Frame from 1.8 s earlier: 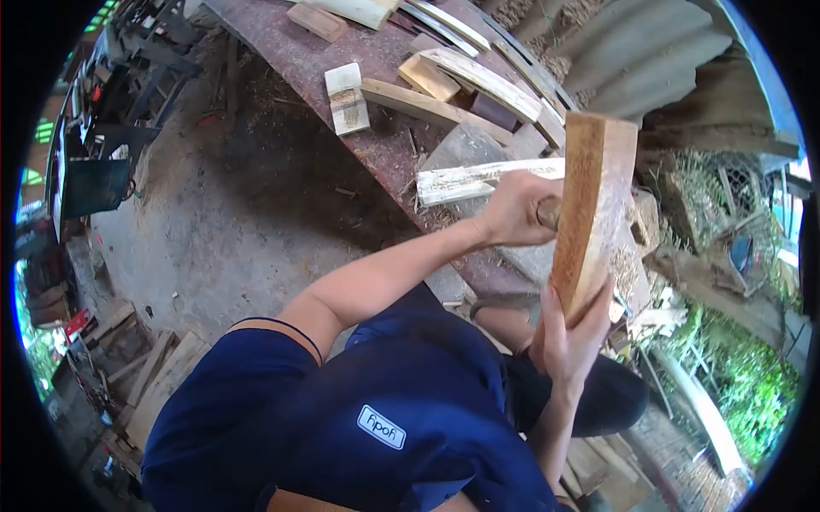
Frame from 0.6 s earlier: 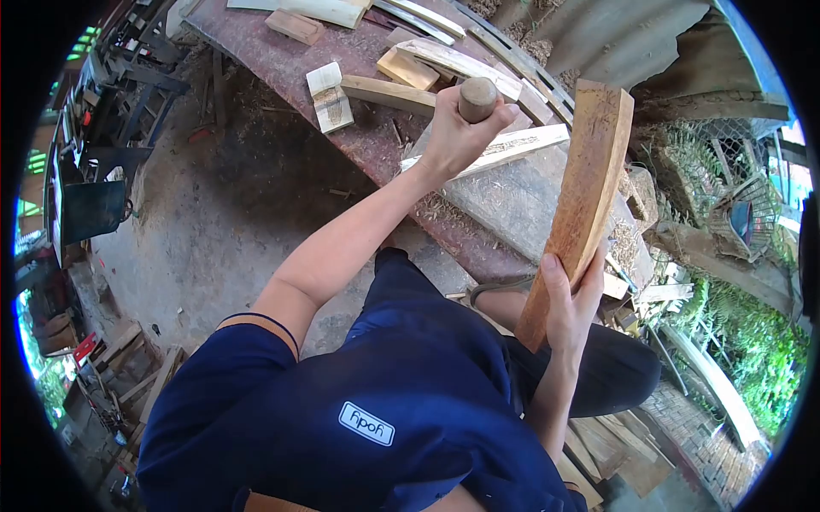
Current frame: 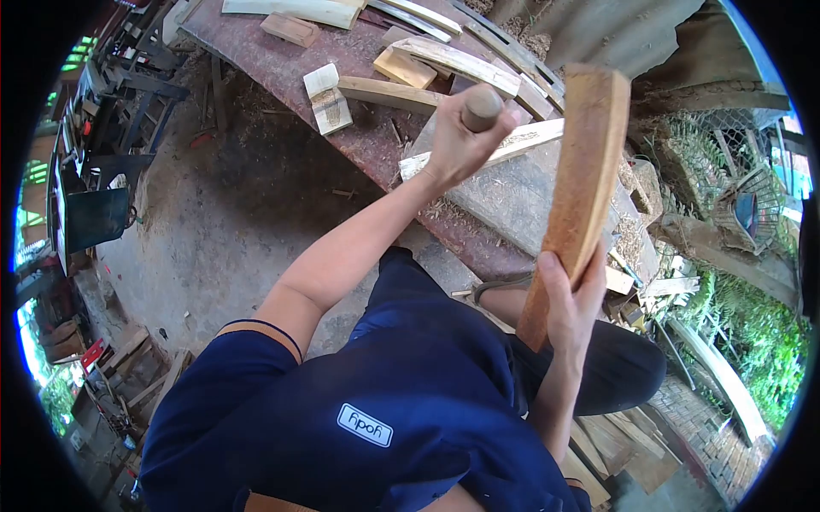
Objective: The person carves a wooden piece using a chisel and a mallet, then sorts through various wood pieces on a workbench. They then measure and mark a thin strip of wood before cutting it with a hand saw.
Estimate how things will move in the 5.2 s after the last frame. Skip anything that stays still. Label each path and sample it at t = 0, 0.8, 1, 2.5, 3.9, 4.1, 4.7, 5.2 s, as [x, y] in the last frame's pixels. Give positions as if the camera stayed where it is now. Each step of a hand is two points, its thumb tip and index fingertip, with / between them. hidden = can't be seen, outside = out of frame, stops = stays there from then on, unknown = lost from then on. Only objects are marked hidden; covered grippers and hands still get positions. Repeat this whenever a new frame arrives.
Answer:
wooden-handled chisel: [478, 115] [498, 125] [495, 98] [509, 198] [447, 147] [433, 140] [450, 73] [471, 89]
long brown wooden block mallet: [579, 202] [560, 179] [558, 191] [553, 178] [587, 207] [580, 208] stops
pale curved wood piece with a chiselled groove: [492, 147] [443, 157] [466, 161] [494, 141] stops
left hand: [518, 115]/[502, 124] [534, 138]/[525, 126] [525, 113]/[513, 115] [537, 207]/[534, 190] [462, 171]/[460, 137] [459, 153]/[462, 130] [487, 71]/[477, 80] [511, 93]/[493, 100]
right hand: [546, 250]/[571, 237] [528, 233]/[561, 218] [529, 238]/[557, 225] [525, 257]/[575, 228] [551, 252]/[577, 245] [551, 250]/[577, 245] [546, 249]/[572, 244] [544, 250]/[570, 243]

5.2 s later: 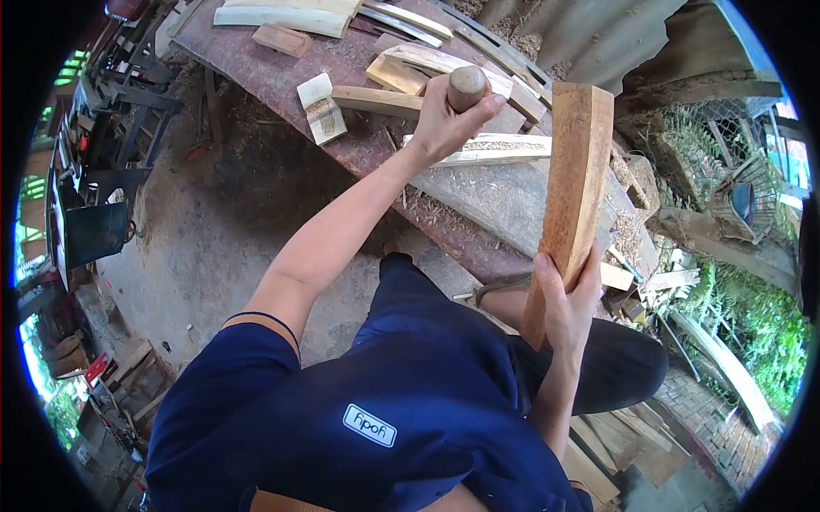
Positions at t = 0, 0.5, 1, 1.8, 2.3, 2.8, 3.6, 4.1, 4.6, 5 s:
wooden-handled chisel: [464, 96] [461, 107] [506, 156] [412, 90] [464, 94] [514, 143] [412, 89] [438, 81] [446, 100] [480, 121]
long brown wooden block mallet: [573, 209] [571, 150] [575, 143] [560, 196] [569, 200] [592, 146] [548, 182] [553, 192] [558, 175] [612, 147]
left hand: [503, 99]/[485, 106] [490, 104]/[478, 107] [530, 172]/[520, 146] [436, 63]/[424, 69] [499, 93]/[484, 103] [537, 152]/[525, 136] [423, 51]/[415, 66] [478, 79]/[465, 88] [486, 97]/[469, 104] [509, 122]/[501, 125]
right hand: [541, 253]/[568, 245] [537, 226]/[578, 197] [524, 236]/[580, 198] [531, 247]/[558, 231] [539, 246]/[562, 237] [548, 214]/[594, 179] [521, 232]/[550, 214] [527, 236]/[553, 221] [532, 230]/[560, 211] [548, 224]/[591, 186]

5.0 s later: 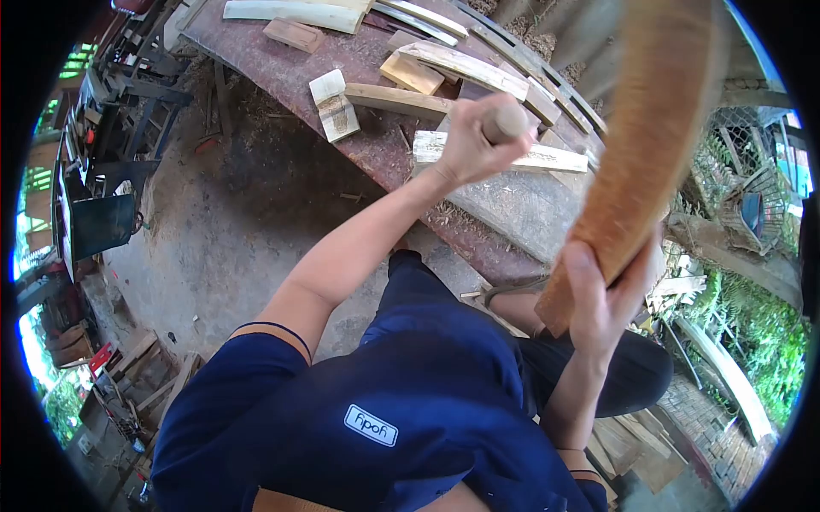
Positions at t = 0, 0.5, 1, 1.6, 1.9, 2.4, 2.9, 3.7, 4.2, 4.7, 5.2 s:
wooden-handled chisel: [500, 128] [503, 180] [424, 94] [446, 94] [453, 102] [469, 109] [479, 155] [424, 104] [460, 96] [466, 100] [485, 122]
long brown wooden block mallet: [634, 166] [540, 169] [577, 198] [579, 211] [576, 209] [567, 197] [517, 147] [585, 205] [589, 209] [584, 202] [641, 173]
left hand: [529, 130]/[521, 134] [541, 195]/[542, 162] [436, 62]/[433, 73] [484, 83]/[473, 99] [494, 93]/[481, 106] [503, 99]/[489, 110] [522, 150]/[512, 135] [432, 63]/[425, 78] [496, 85]/[487, 98] [500, 89]/[491, 101] [517, 109]/[504, 117]
right hand: [567, 242]/[611, 203] [522, 243]/[570, 214] [547, 247]/[573, 230] [549, 258]/[573, 241] [548, 254]/[572, 238] [539, 248]/[564, 229] [515, 232]/[566, 188] [564, 248]/[582, 228] [567, 249]/[581, 237] [562, 243]/[575, 229] [585, 230]/[618, 191]

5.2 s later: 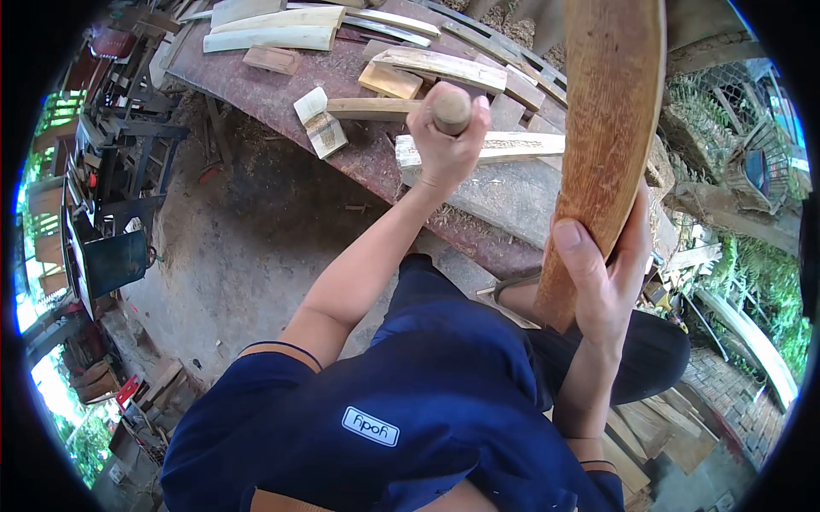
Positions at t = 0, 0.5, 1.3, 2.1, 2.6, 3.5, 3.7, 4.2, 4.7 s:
wooden-handled chisel: [450, 118] [478, 151] [408, 101] [455, 103] [480, 126] [409, 104] [421, 97] [508, 143] [431, 80]
long brown wooden block mallet: [606, 141] [510, 136] [558, 184] [591, 159] [606, 154] [556, 176] [566, 175] [602, 137] [584, 174]
left hand: [479, 100]/[468, 110] [527, 156]/[518, 125] [421, 67]/[416, 78] [490, 98]/[477, 107] [511, 125]/[496, 128] [420, 66]/[417, 75] [461, 77]/[452, 90] [541, 143]/[529, 130] [466, 63]/[459, 78]
right hand: [549, 213]/[588, 165] [515, 218]/[558, 182] [530, 235]/[556, 215] [556, 221]/[586, 187] [559, 224]/[603, 184] [530, 229]/[561, 207] [539, 229]/[566, 211] [547, 227]/[601, 188] [555, 226]/[583, 209]

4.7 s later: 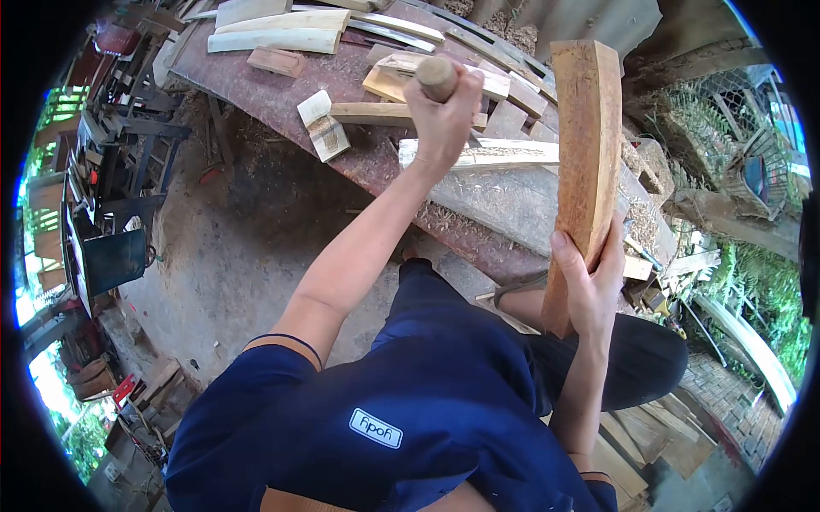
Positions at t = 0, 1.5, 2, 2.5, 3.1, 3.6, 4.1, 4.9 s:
wooden-handled chisel: [438, 87] [419, 114] [497, 157] [506, 186] [490, 122] [534, 185] [451, 89] [516, 148]
long brown wooden block mallet: [587, 182] [570, 195] [629, 170] [539, 171] [592, 191] [575, 167] [601, 191] [639, 176]
left hand: [473, 71]/[466, 85] [433, 81]/[426, 92] [524, 146]/[512, 148] [544, 188]/[539, 172] [526, 105]/[509, 118] [567, 192]/[552, 172] [493, 69]/[481, 89] [549, 145]/[534, 147]
right hand: [558, 232]/[585, 216] [546, 240]/[573, 225] [572, 245]/[612, 213] [529, 246]/[574, 218] [558, 240]/[586, 226] [549, 248]/[595, 220] [566, 239]/[592, 226] [585, 248]/[621, 219]

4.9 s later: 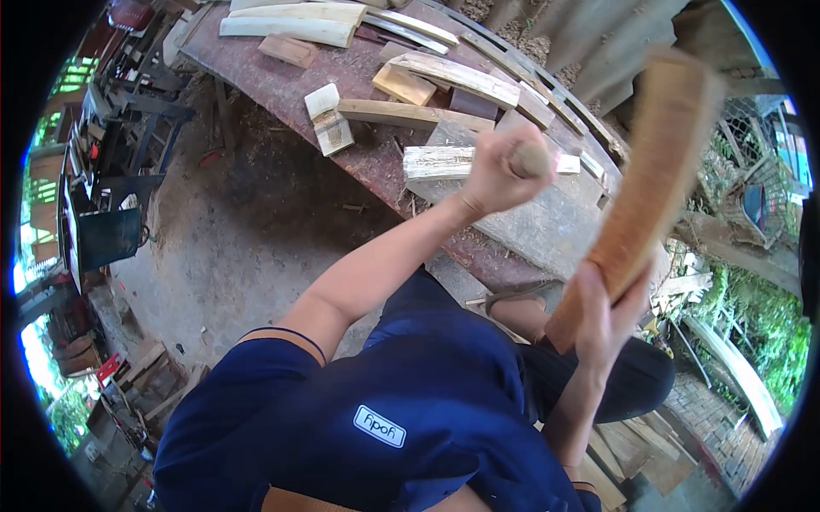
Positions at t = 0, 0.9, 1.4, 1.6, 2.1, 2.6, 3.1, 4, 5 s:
wooden-handled chisel: [524, 160] [460, 100] [477, 123] [508, 160] [524, 210] [464, 81] [533, 141] [545, 195] [556, 182]
long brown wooden block mallet: [643, 198] [598, 218] [586, 219] [626, 221] [632, 244] [592, 232] [609, 229] [605, 233] [681, 267]
left hand: [558, 160]/[543, 161] [493, 86]/[487, 98] [513, 113]/[500, 126] [545, 153]/[528, 160] [548, 232]/[553, 215] [501, 73]/[490, 88] [562, 141]/[550, 145] [562, 206]/[560, 193] [579, 190]/[573, 176]
right hand: [585, 264]/[621, 238] [552, 272]/[592, 254] [545, 271]/[581, 255] [567, 282]/[608, 254] [557, 294]/[603, 269] [550, 277]/[582, 263] [562, 278]/[598, 260] [552, 283]/[590, 267] [590, 290]/[626, 258]

